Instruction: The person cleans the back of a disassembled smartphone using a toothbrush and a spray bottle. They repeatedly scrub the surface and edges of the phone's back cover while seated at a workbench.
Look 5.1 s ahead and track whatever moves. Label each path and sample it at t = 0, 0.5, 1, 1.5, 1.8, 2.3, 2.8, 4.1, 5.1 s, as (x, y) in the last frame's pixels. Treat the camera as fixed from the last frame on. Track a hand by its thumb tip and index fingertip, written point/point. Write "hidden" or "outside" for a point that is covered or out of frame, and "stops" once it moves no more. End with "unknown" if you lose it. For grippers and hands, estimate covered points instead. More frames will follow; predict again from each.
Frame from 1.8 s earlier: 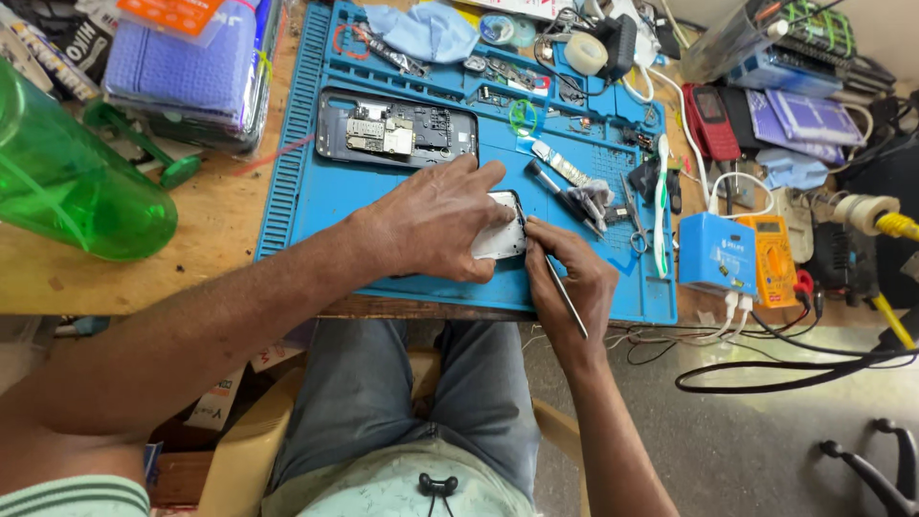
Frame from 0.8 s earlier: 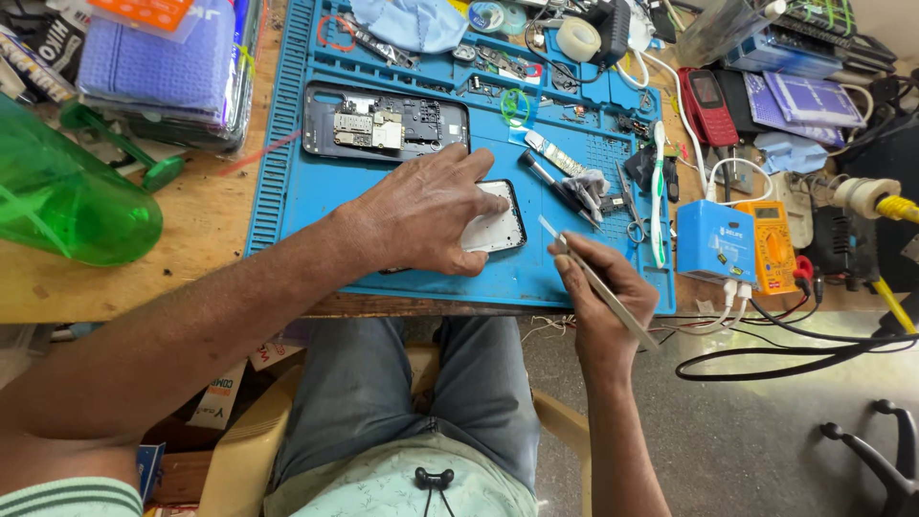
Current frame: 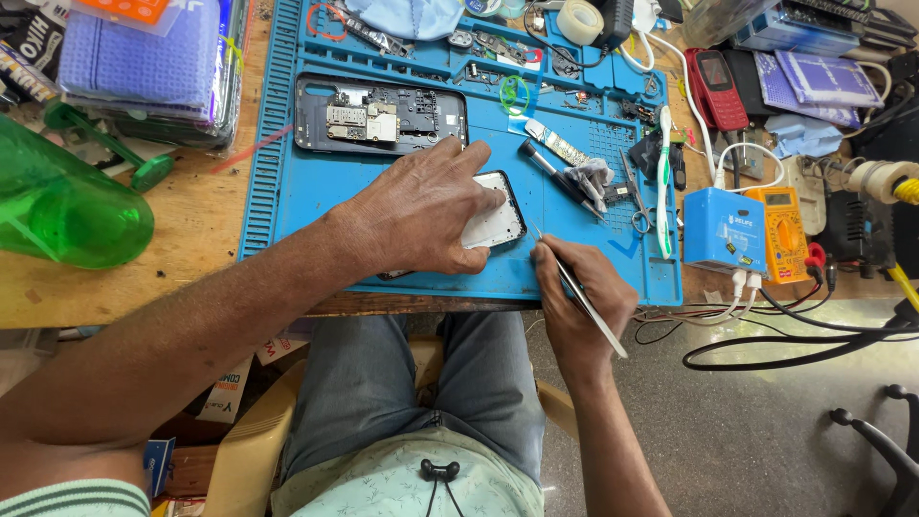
metal tweezers: (582, 297) (573, 297) (566, 286) (562, 269) (567, 267) (569, 269) (580, 279) (591, 286) (575, 289)
right hand: (542, 247)/(549, 237) (534, 242)/(545, 232) (530, 242)/(540, 227) (522, 230)/(534, 214) (522, 229)/(532, 214) (525, 226)/(535, 211) (539, 234)/(544, 221) (539, 248)/(541, 243) (535, 247)/(547, 232)

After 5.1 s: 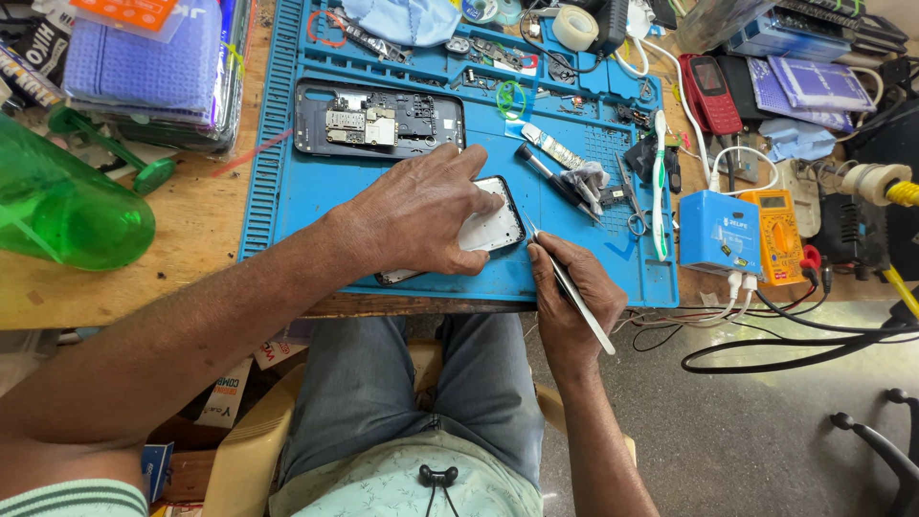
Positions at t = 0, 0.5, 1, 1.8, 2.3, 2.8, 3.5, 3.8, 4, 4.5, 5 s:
white phone panel with black rim: (485, 227) (484, 227) (485, 231) (476, 223) (476, 223) (481, 223) (478, 220) (480, 221) (465, 201) (484, 222) (489, 228)
metal tweezers: (573, 292) (574, 290) (579, 272) (636, 226) (607, 238) (606, 238) (619, 243) (609, 289) (602, 326) (611, 298) (611, 294)
left hand: (474, 262)/(487, 210) (473, 263)/(489, 209) (475, 268)/(492, 209) (456, 248)/(489, 205) (455, 250)/(489, 206) (459, 249)/(487, 204) (459, 246)/(488, 201) (479, 259)/(496, 198) (507, 297)/(517, 264) (497, 264)/(496, 192) (474, 261)/(490, 208)
right hand: (533, 251)/(544, 236) (533, 247)/(544, 233) (534, 234)/(543, 220) (595, 203)/(593, 192) (563, 217)/(558, 207) (559, 217)/(553, 208) (571, 219)/(565, 205) (564, 264)/(564, 244) (545, 299)/(544, 280) (571, 276)/(579, 252) (562, 266)/(558, 253)

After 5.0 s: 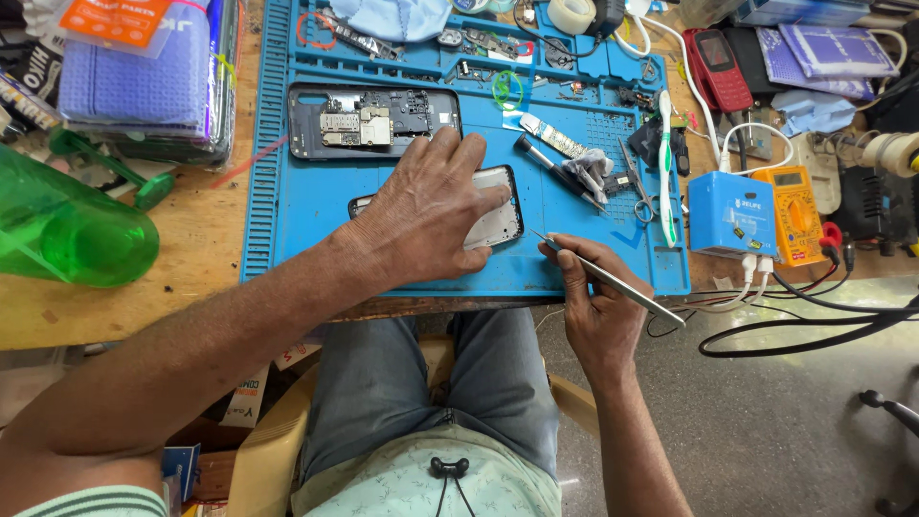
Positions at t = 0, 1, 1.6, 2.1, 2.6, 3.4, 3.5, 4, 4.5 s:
metal tweezers: (613, 280) (600, 232) (594, 233) (596, 234) (588, 233) (568, 304) (563, 310) (582, 283) (623, 221)
right hand: (561, 254)/(557, 241) (543, 230)/(541, 228) (538, 231)/(538, 226) (540, 232)/(540, 224) (535, 231)/(537, 223) (527, 258)/(527, 242) (527, 261)/(526, 245) (541, 244)/(541, 229) (559, 206)/(563, 189)

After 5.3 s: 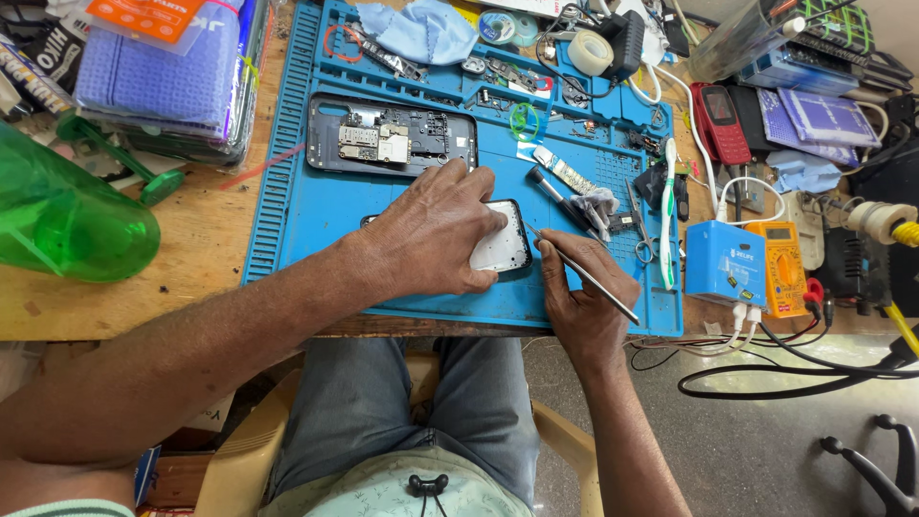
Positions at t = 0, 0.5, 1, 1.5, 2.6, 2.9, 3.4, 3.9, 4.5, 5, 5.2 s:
white phone panel with black rim: (494, 246) (495, 248) (492, 248) (494, 247) (496, 244) (479, 253) (480, 273) stops
metal tweezers: (586, 276) (573, 292) (565, 286) (571, 279) (578, 257) (626, 273) (674, 305) stops
green and white toothbrush: (668, 213) (668, 213) (668, 213) (668, 213) (668, 213) (668, 213) (683, 193) (396, 131) (29, 264) outside outside
left hand: (485, 277)/(484, 232) (486, 276)/(481, 231) (486, 279)/(482, 230) (488, 277)/(479, 234) (490, 280)/(480, 233) (467, 294)/(471, 250) (476, 334)/(494, 274) (199, 191)/outside (106, 171)/outside (100, 168)/outside (99, 173)/outside
right hand: (543, 247)/(546, 234) (532, 241)/(535, 224) (533, 238)/(534, 223) (537, 232)/(538, 220) (530, 227)/(532, 217) (604, 250)/(609, 229) (671, 209)/(691, 198) (435, 202)/(430, 126) (125, 246)/(69, 132) (91, 249)/(28, 148) (78, 258)/(10, 157)

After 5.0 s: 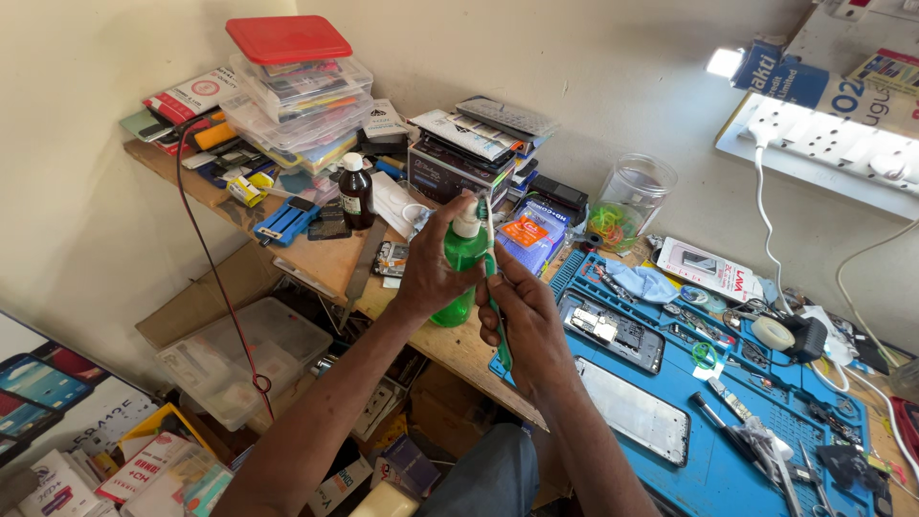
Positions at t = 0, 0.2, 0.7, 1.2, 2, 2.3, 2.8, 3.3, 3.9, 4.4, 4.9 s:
white phone panel with black rim: (630, 411) (630, 411) (630, 411) (627, 375) (617, 372) (621, 367) (631, 325) (620, 303) (608, 306) (606, 311) (628, 323)
green and white toothbrush: (490, 270) (490, 270) (617, 308) (737, 411) (684, 402) (677, 349) (694, 404) (685, 404) (694, 361) (692, 317) (700, 308)
left hand: (490, 259)/(469, 200) (488, 260)/(465, 200) (515, 301)/(500, 256) (605, 390)/(633, 383) (591, 392)/(623, 385) (587, 383)/(620, 378) (574, 320)/(606, 316) (566, 310)/(585, 296) (567, 313)/(584, 300) (564, 318)/(581, 306) (573, 327)/(597, 318)
right hand: (493, 279)/(486, 243) (493, 279)/(483, 243) (607, 344)/(612, 298) (726, 428)/(722, 403) (672, 422)/(655, 394) (656, 367)/(644, 345) (666, 413)/(670, 408) (668, 420)/(684, 418) (670, 377)/(669, 369) (675, 330)/(681, 342) (674, 326)/(678, 319)

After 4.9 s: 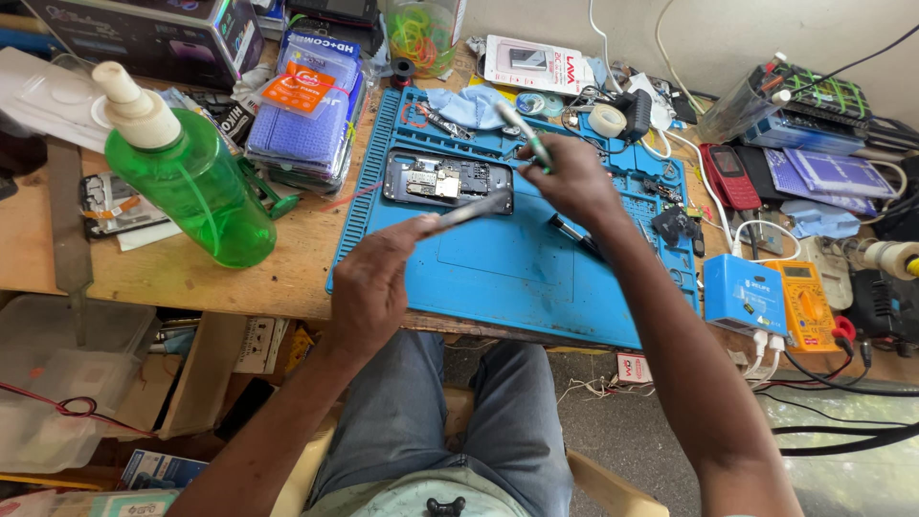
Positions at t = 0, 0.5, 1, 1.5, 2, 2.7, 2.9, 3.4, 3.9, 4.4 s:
white phone panel with black rim: (462, 214) (478, 262) (471, 262) (443, 245) (473, 260) (460, 252) (457, 252) (462, 253) (475, 261) (471, 254)
green and white toothbrush: (537, 146) (585, 267) (520, 258) (479, 237) (533, 259) (507, 248) (496, 241) (496, 243) (563, 275) (555, 266)
left hand: (408, 244)/(429, 221) (462, 300)/(491, 276) (462, 297)/(489, 275) (459, 296)/(489, 276) (461, 294)/(488, 274) (460, 296)/(487, 275) (459, 295)/(488, 275) stops
right hand: (522, 172)/(524, 160) (584, 279)/(564, 249) (528, 258)/(492, 240) (491, 250)/(455, 225) (550, 269)/(509, 248) (511, 259)/(477, 234) (500, 246)/(466, 227) (490, 248)/(469, 232) (576, 284)/(535, 263) (567, 281)/(525, 255)

